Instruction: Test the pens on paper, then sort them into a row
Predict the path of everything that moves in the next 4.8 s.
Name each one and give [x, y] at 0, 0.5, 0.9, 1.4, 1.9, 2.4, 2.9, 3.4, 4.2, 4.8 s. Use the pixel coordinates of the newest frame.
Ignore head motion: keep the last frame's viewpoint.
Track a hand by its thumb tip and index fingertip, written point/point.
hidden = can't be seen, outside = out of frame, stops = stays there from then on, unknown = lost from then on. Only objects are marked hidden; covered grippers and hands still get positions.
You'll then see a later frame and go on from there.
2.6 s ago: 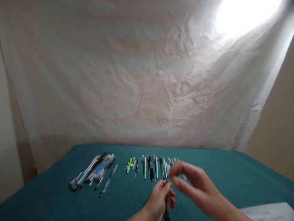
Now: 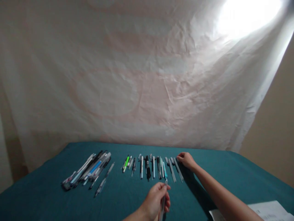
frosted translucent pen: [164, 202] [162, 202] [166, 206] [174, 203] [157, 176] stops
left hand: [167, 186]/[168, 189] [166, 184]/[168, 186] [171, 185]/[173, 192] [176, 190]/[179, 194] [157, 173]/[157, 175] stops
right hand: [178, 158]/[178, 159] [174, 158]/[174, 163] [169, 178]/[171, 187] [175, 175]/[171, 179] [173, 183]/[168, 195] [172, 184]/[171, 196] [172, 184]/[170, 195] [170, 185]/[170, 191] [172, 183]/[169, 191] [170, 185]/[169, 191]

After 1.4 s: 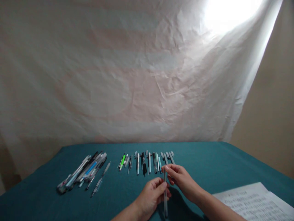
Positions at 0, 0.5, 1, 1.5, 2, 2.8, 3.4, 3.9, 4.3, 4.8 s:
frosted translucent pen: [165, 193] [150, 171] [150, 171] [149, 171] [149, 171] [149, 171] [149, 171] [149, 172] [148, 172] [146, 172]
left hand: [167, 182]/[170, 185] [150, 168]/[150, 169] [149, 168]/[150, 170] [150, 169]/[151, 171] [149, 169]/[150, 171] [149, 168]/[150, 170] [149, 169]/[150, 171] [149, 169]/[150, 171] [149, 169]/[149, 173] [145, 168]/[147, 173]
right hand: [166, 168]/[163, 172] [164, 176]/[161, 188] [164, 177]/[164, 188] [164, 177]/[163, 187] [162, 178]/[163, 184] [164, 176]/[162, 184] [163, 178]/[162, 184] [162, 179]/[161, 181] stops

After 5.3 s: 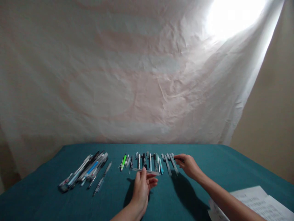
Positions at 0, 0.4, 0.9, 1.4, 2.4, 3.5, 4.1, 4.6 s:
frosted translucent pen: [146, 172] [147, 171] [148, 171] [150, 171] [149, 171] [167, 187] [185, 162] [181, 165]
thin black ink refill: hidden hidden hidden hidden [183, 161] [180, 166] stops
left hand: [147, 168]/[148, 173] [147, 168]/[149, 173] [148, 168]/[150, 173] [150, 168]/[150, 172] [147, 169]/[150, 172] [168, 181]/[167, 185] [163, 178]/[167, 183] [163, 179]/[167, 184]
right hand: [176, 161]/[173, 160] [176, 159]/[176, 159] [177, 156]/[176, 158] [163, 181]/[160, 176] [191, 170]/[189, 172] [162, 176]/[163, 180] [181, 155]/[181, 157] [180, 158]/[180, 160]

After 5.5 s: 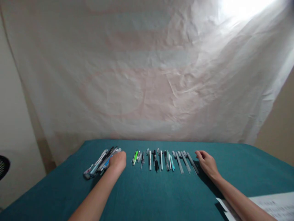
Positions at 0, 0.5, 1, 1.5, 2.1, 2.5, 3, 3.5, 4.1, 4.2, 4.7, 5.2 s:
clear retractable pen: [123, 167] [125, 166] [165, 185] [155, 178] [155, 178] [155, 178] [155, 178] [155, 179] [154, 180] [155, 180] [154, 180] [153, 178]
left hand: [124, 159]/[124, 160] [129, 158]/[129, 160] [159, 176]/[160, 174] [151, 176]/[153, 172] [149, 173]/[153, 168] [148, 173]/[152, 172] [147, 172]/[152, 171] [147, 172]/[152, 171] [149, 173]/[151, 176] [150, 174]/[151, 177] [150, 174]/[151, 177] [156, 180]/[158, 177]
right hand: [197, 152]/[196, 155] [199, 151]/[197, 154] [188, 150]/[186, 154] [164, 181]/[161, 193] [164, 181]/[161, 192] [163, 183]/[160, 193] [161, 186]/[160, 194] [164, 184]/[163, 195] [161, 189]/[163, 192] [161, 190]/[163, 189] [161, 189]/[162, 192] [163, 185]/[164, 193]

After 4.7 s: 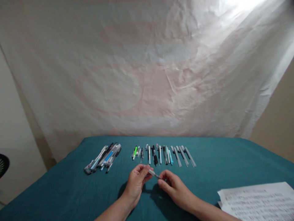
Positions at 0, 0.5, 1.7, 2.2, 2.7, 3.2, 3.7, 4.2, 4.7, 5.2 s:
clear retractable pen: [153, 173] [151, 171] [141, 163] [131, 157] [125, 165] [125, 166] stops
left hand: [149, 167]/[150, 170] [155, 173]/[156, 170] [144, 162]/[144, 163] [132, 156]/[135, 156] [127, 169]/[126, 167] [133, 164]/[131, 163] [143, 165]/[143, 166] [144, 166]/[144, 168] [126, 167]/[126, 164] [121, 171]/[122, 171]

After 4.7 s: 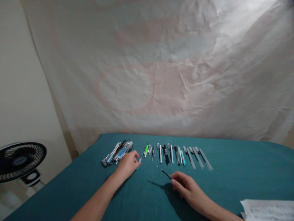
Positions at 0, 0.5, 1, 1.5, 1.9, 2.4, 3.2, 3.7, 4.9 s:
ink refill with clear end: [165, 173] [165, 173] [168, 172] [152, 159] [139, 173] stops
clear pen grip section: hidden hidden hidden [169, 180] [169, 180] [171, 181] [145, 165] [143, 164] [139, 172]
left hand: [140, 163]/[139, 159] [135, 166]/[135, 166] [159, 169]/[159, 167] [149, 153]/[151, 156] [144, 165]/[142, 163] [169, 188]/[170, 180] [145, 169]/[143, 167] [142, 166]/[140, 164] [129, 157]/[129, 155]

